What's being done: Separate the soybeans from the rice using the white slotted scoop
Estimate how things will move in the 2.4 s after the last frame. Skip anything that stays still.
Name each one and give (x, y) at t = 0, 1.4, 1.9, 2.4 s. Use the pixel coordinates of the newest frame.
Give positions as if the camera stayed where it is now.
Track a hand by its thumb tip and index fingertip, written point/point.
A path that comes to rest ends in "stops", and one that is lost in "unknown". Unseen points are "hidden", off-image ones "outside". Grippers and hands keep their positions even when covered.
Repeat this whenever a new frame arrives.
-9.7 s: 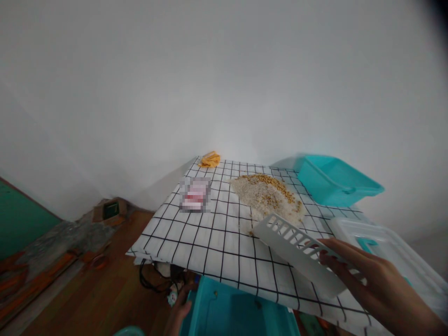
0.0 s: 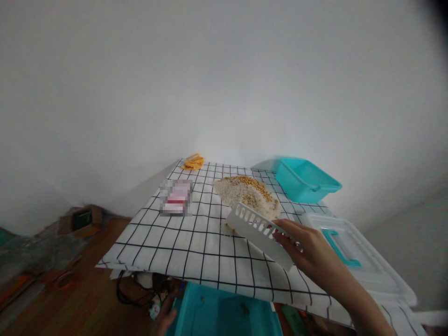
white slotted scoop: (261, 233) (254, 249) (250, 259) (245, 266)
teal plastic bin with white latch: hidden (225, 319) (222, 325) (218, 327)
right hand: (275, 233)/(264, 232) (271, 247)/(258, 245) (270, 260)/(257, 258) (265, 266)/(249, 267)

